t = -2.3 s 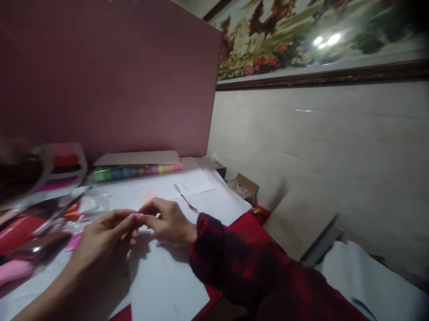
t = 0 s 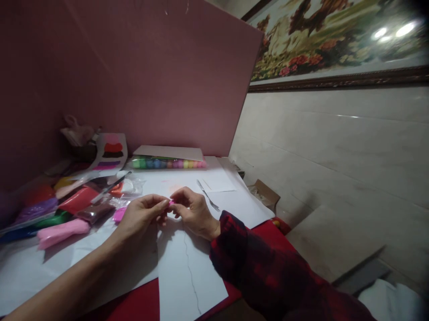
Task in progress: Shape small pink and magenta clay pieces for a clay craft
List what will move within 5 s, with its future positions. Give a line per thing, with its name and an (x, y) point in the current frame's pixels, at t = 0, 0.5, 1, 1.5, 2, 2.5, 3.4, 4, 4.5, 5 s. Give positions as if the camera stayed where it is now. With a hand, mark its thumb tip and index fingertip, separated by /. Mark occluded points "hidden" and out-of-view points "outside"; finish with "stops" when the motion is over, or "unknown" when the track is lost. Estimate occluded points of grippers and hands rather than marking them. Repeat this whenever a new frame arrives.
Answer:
left hand: (173, 201)/(170, 204) (176, 204)/(172, 206) (178, 203)/(174, 206) (173, 199)/(169, 207) (175, 203)/(170, 205) (177, 206)/(179, 201) (174, 201)/(171, 204) (177, 207)/(177, 198) (175, 200)/(170, 210) (171, 199)/(169, 206)
right hand: (169, 205)/(171, 204) (175, 193)/(179, 196) (175, 192)/(177, 198) (167, 205)/(172, 204) (173, 196)/(177, 196) (174, 195)/(177, 195) (171, 204)/(172, 206) (173, 195)/(177, 200) (169, 200)/(171, 199) (171, 203)/(170, 205)

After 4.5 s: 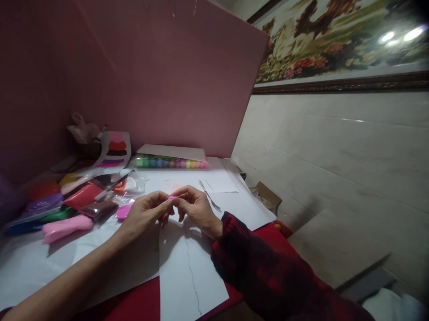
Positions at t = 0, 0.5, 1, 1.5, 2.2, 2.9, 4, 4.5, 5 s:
left hand: (177, 199)/(173, 209) (174, 198)/(171, 205) (179, 204)/(174, 204) (180, 204)/(179, 202) (173, 196)/(173, 204) (176, 201)/(171, 206) (177, 199)/(172, 210) (175, 196)/(176, 207) (177, 201)/(174, 205)

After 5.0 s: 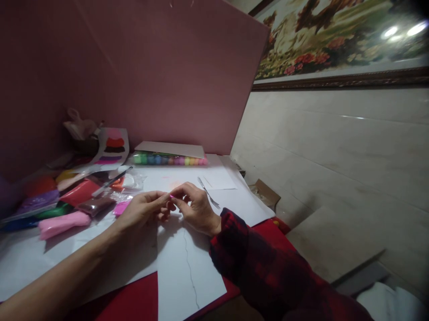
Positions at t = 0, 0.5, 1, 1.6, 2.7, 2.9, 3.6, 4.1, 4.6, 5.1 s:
right hand: (172, 198)/(170, 200) (176, 192)/(179, 193) (176, 188)/(177, 192) (170, 200)/(171, 198) (175, 190)/(177, 193) (167, 199)/(172, 195) (170, 196)/(175, 198) (172, 193)/(174, 200) (169, 196)/(173, 197) (169, 201)/(172, 202)

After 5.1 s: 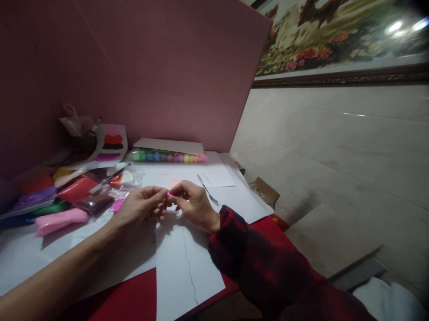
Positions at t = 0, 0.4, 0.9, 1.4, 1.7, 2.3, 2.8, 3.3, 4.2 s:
left hand: (172, 193)/(169, 197) (175, 199)/(173, 197) (177, 195)/(175, 197) (172, 190)/(169, 195) (173, 193)/(170, 199) (176, 196)/(176, 191) (174, 192)/(169, 196) (171, 192)/(169, 198) (176, 197)/(176, 194)
right hand: (168, 197)/(170, 199) (173, 188)/(176, 193) (172, 185)/(175, 193) (170, 194)/(168, 192) (169, 196)/(170, 196) (172, 190)/(176, 196) (166, 194)/(169, 191) (169, 197)/(168, 195) (171, 190)/(175, 196)

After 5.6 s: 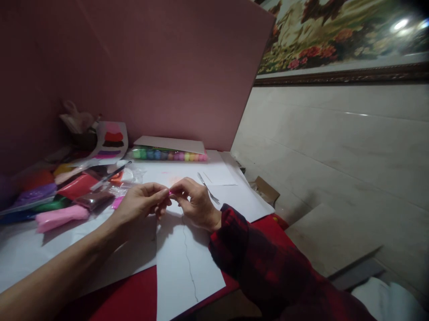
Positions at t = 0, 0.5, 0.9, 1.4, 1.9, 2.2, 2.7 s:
left hand: (174, 190)/(170, 196) (177, 196)/(178, 188) (174, 190)/(170, 194) (173, 188)/(171, 194) (174, 192)/(169, 196) (173, 190)/(169, 195) (176, 195)/(176, 185)
right hand: (171, 194)/(172, 197) (173, 189)/(175, 194) (172, 186)/(175, 187) (171, 193)/(169, 193) (170, 193)/(173, 195) (170, 194)/(173, 197) (172, 191)/(174, 195)

